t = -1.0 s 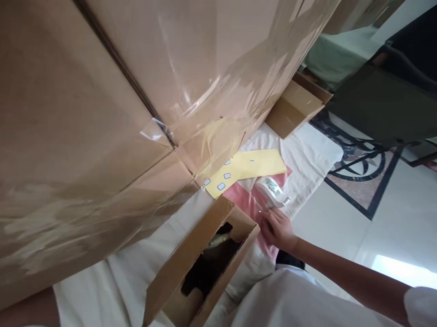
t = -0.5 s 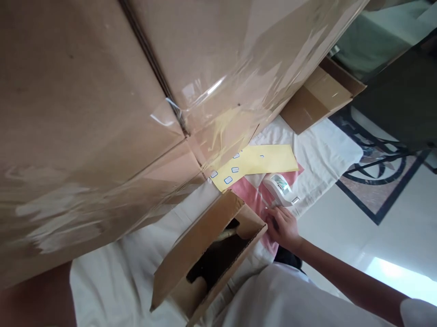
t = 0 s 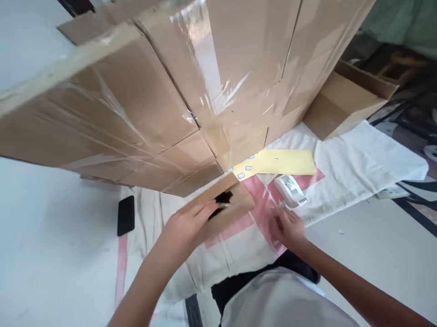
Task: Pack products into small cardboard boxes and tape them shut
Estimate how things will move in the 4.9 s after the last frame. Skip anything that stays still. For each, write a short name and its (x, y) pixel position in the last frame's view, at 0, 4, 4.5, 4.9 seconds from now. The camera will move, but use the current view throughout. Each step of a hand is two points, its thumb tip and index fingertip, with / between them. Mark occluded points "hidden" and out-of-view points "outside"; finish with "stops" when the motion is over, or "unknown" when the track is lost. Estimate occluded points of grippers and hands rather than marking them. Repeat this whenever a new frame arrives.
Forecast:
taped block of cardboard boxes: (198, 100) (211, 113) (206, 110) (214, 109)
strip of clear tape: (273, 200) (275, 202) (276, 203) (278, 209)
left hand: (202, 218)/(218, 209) (144, 164)/(27, 146) (137, 152)/(99, 132) (156, 180)/(136, 164)
right hand: (275, 220)/(272, 215) (280, 223)/(274, 210) (281, 224)/(275, 214) (286, 222)/(280, 213)

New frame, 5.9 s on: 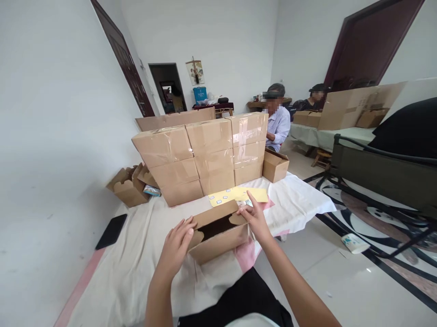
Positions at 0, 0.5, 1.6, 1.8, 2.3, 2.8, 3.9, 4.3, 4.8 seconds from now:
small cardboard box: (217, 233) (216, 222) (212, 224) (211, 224) (210, 223) (210, 225) (213, 224) stops
left hand: (189, 228)/(197, 224) (202, 225)/(187, 210) (218, 232)/(218, 213) (218, 229)/(217, 214) (217, 230)/(218, 215) (218, 229)/(219, 215) (216, 226)/(216, 218) (216, 226)/(215, 218) (220, 224)/(216, 217)
right hand: (241, 207)/(242, 196) (239, 196)/(246, 183) (214, 211)/(223, 198) (213, 210)/(223, 197) (212, 207)/(220, 195) (214, 210)/(225, 196) (227, 227)/(226, 218) (223, 227)/(225, 211) (224, 221)/(223, 210)

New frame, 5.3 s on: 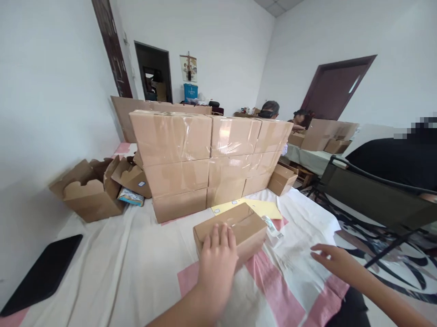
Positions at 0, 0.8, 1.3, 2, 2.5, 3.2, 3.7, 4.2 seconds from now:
small cardboard box: (230, 235) (215, 228) stops
white tape dispenser: (272, 231) (263, 220) (271, 231) (270, 231) (270, 232) (267, 233) (266, 232) (268, 229)
left hand: (225, 246)/(228, 229) (287, 229)/(283, 218) (271, 219)/(267, 214) (270, 219)/(270, 214) (270, 219)/(270, 214) (263, 212)/(262, 211) (263, 212)/(263, 211) (265, 214)/(268, 214)
right hand: (310, 251)/(309, 251) (277, 205)/(274, 207) (282, 214)/(280, 219) (276, 218)/(273, 221) (276, 217)/(275, 222) unknown

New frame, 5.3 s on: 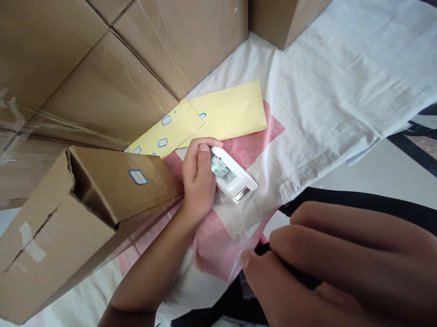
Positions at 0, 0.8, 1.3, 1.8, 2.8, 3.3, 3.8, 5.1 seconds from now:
strip of clear tape: (240, 232) (252, 220) (257, 215) (256, 209) (254, 211) (253, 211) (253, 207) (262, 220)
left hand: (205, 143)/(221, 147) (206, 143)/(223, 148) (206, 144)/(221, 148) (207, 144)/(221, 149) (217, 149)/(222, 148) (211, 145)/(221, 149) (216, 150)/(220, 147) (209, 153)/(228, 154)

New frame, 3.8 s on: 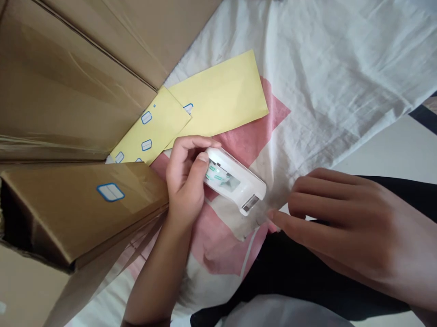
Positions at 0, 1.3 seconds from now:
strip of clear tape: (262, 213) (273, 226)
left hand: (209, 152)/(214, 147) (200, 162)/(225, 154)
right hand: (289, 226)/(281, 231) (301, 258)/(331, 283)

